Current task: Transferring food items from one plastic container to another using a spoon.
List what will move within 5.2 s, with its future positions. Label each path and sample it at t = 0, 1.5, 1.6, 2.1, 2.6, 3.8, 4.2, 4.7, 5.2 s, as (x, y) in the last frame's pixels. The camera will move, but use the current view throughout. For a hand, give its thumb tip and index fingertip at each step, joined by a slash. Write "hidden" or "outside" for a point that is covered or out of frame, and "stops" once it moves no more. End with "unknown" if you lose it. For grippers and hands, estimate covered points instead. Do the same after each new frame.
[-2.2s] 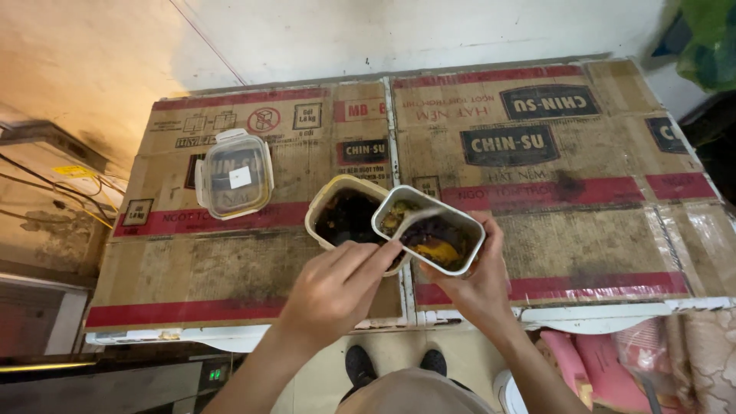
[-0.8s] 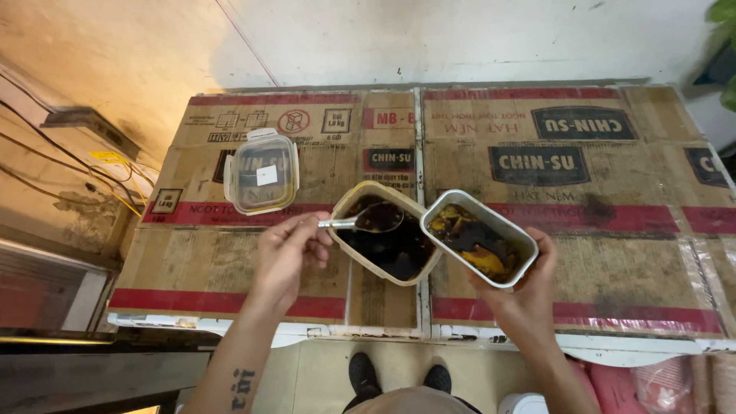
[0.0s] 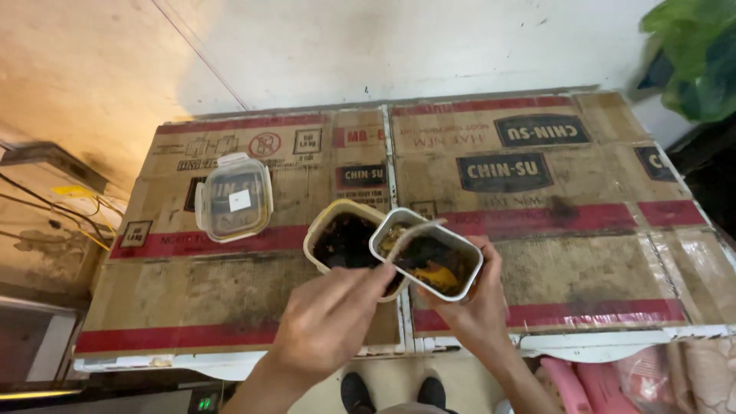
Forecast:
metal spoon: (404, 239) (331, 235) (329, 229) (375, 229) (399, 252) (337, 241) (326, 237) (368, 234) (400, 245)
white rectangular food container: (427, 254) (452, 239) (449, 241) (425, 257) (420, 255) (431, 261) (432, 261) (420, 263) (417, 262)
left hand: (378, 291)/(385, 266) (289, 239)/(303, 231) (286, 235)/(301, 222) (350, 244)/(358, 228) (376, 294)/(390, 265) (302, 246)/(315, 240) (289, 239)/(300, 234) (330, 234)/(342, 226) (372, 283)/(388, 269)
right hand: (420, 295)/(468, 239) (449, 282)/(493, 230) (445, 285)/(489, 231) (419, 293)/(463, 243) (416, 292)/(459, 244) (427, 303)/(467, 247) (427, 301)/(467, 248) (414, 292)/(462, 238) (410, 287)/(458, 236)

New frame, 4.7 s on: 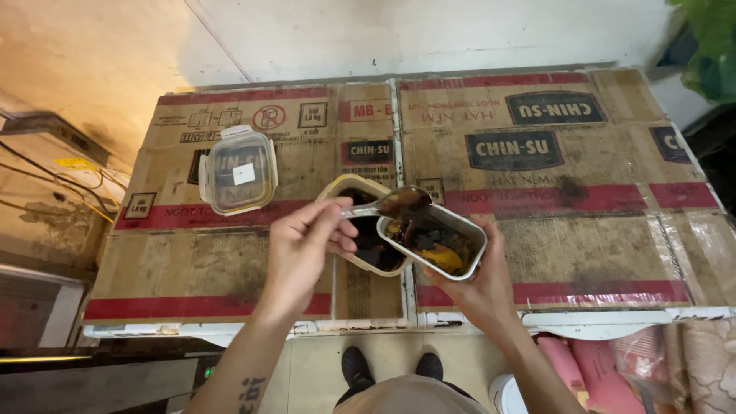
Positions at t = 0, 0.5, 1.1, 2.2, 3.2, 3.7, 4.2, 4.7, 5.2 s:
metal spoon: (377, 208) (412, 223) (324, 210) (322, 196) (402, 219) (324, 207) (346, 212) (325, 199) (373, 203)
white rectangular food container: (432, 238) (429, 237) (433, 228) (435, 223) (427, 226) (434, 226) (436, 228) (438, 231) (430, 232)
left hand: (337, 209)/(350, 199) (382, 263)/(399, 248) (300, 221)/(307, 213) (277, 200)/(289, 193) (380, 257)/(388, 235) (299, 220)/(304, 211) (308, 218)/(318, 213) (283, 203)/(292, 196) (335, 208)/(347, 199)

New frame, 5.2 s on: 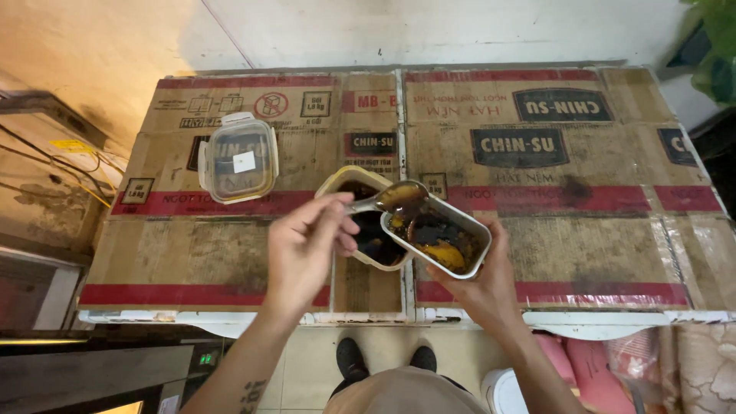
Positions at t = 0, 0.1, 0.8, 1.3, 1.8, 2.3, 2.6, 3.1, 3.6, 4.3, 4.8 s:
metal spoon: (377, 202) (385, 204) (381, 199) (366, 228) (364, 228) (351, 214) (356, 198) (398, 203) (402, 217) (359, 216) (354, 209)
white rectangular food container: (436, 232) (436, 233) (442, 239) (451, 239) (453, 239) (457, 242) (454, 244) (445, 240) (444, 237) (454, 233) (460, 237)
left hand: (339, 208)/(351, 198) (351, 216)/(364, 207) (351, 230)/(363, 227) (343, 223)/(352, 222) (329, 217)/(339, 218) (311, 207)/(322, 205) (311, 191)/(324, 189) (368, 214)/(382, 202) (376, 245)/(391, 234) (330, 218)/(337, 213) (315, 214)/(324, 207)
right hand: (419, 266)/(478, 209) (416, 265)/(475, 208) (432, 271)/(488, 219) (437, 271)/(494, 220) (438, 273)/(494, 224) (440, 272)/(497, 221) (438, 275)/(497, 222) (429, 270)/(483, 218) (431, 267)/(483, 214) (441, 267)/(495, 214) (446, 269)/(503, 217)

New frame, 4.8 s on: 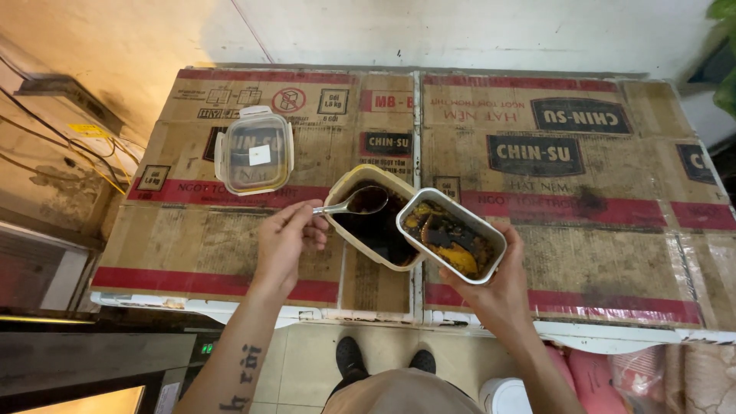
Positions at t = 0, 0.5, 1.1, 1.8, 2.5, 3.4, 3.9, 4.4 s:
metal spoon: (347, 206) (358, 192) (421, 220) (329, 210) (348, 210) (381, 207) (426, 217) (340, 189)
white rectangular food container: (451, 236) (445, 237) (434, 236) (443, 238) (445, 238) (436, 239) stops
left hand: (309, 209)/(317, 203) (315, 189)/(327, 182) (395, 264)/(403, 247) (305, 217)/(311, 210) (312, 214)/(321, 207) (346, 211)/(356, 203) (395, 264)/(405, 243) (320, 216)/(327, 197)
right hand: (437, 268)/(495, 217) (431, 265)/(487, 215) (428, 277)/(473, 221) (427, 270)/(484, 219) (434, 267)/(488, 220) (423, 266)/(479, 216) (429, 275)/(471, 222) (420, 266)/(476, 214)

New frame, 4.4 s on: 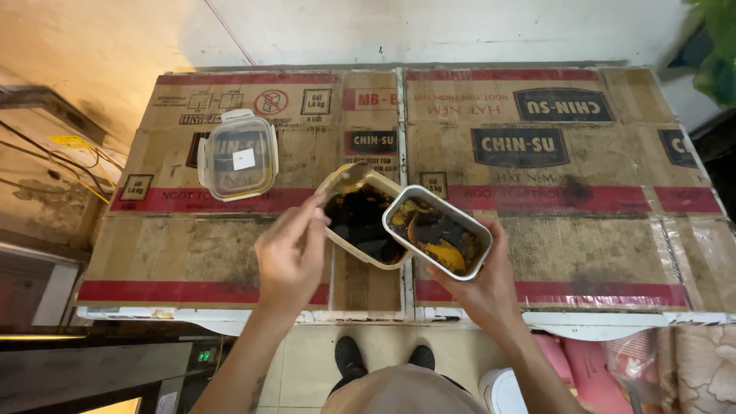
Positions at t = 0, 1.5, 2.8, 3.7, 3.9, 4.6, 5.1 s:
metal spoon: (339, 185) (344, 196) (361, 184) (356, 209) (347, 208) (384, 197) (425, 210)
white rectangular food container: (437, 232) (448, 233) (438, 231) (449, 235) (452, 235) (441, 231) (439, 230)
left hand: (319, 213)/(326, 194) (298, 197)/(310, 192) (333, 214)/(346, 198) (318, 212)/(326, 206) (310, 210)/(319, 204) (344, 197)/(357, 190) (387, 252)/(403, 236)
right hand: (422, 265)/(480, 211) (437, 263)/(495, 213) (426, 263)/(483, 210) (435, 268)/(493, 219) (440, 264)/(497, 216) (424, 264)/(482, 213) (432, 271)/(479, 216)

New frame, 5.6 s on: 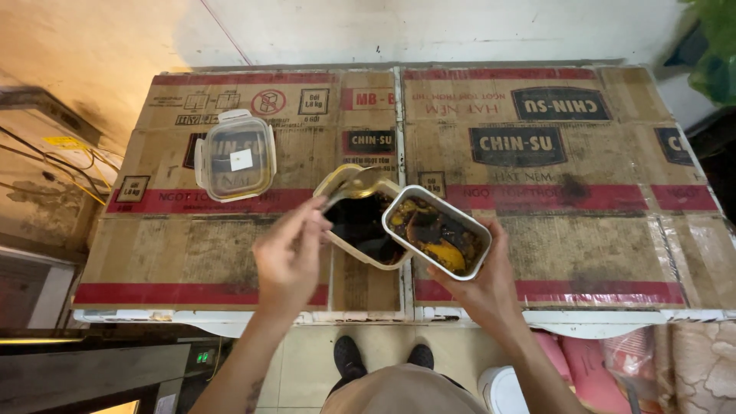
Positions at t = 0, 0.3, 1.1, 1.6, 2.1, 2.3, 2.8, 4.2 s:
metal spoon: (343, 192) (335, 211) (342, 204) (384, 201) (425, 218) (412, 224) (332, 206) (366, 193)
left hand: (316, 211)/(326, 197) (314, 216)/(320, 209) (302, 207)/(311, 201) (346, 211)/(358, 200) (394, 270)/(404, 247) (391, 262)/(402, 238) (307, 212)/(318, 202) (320, 194)/(334, 185)

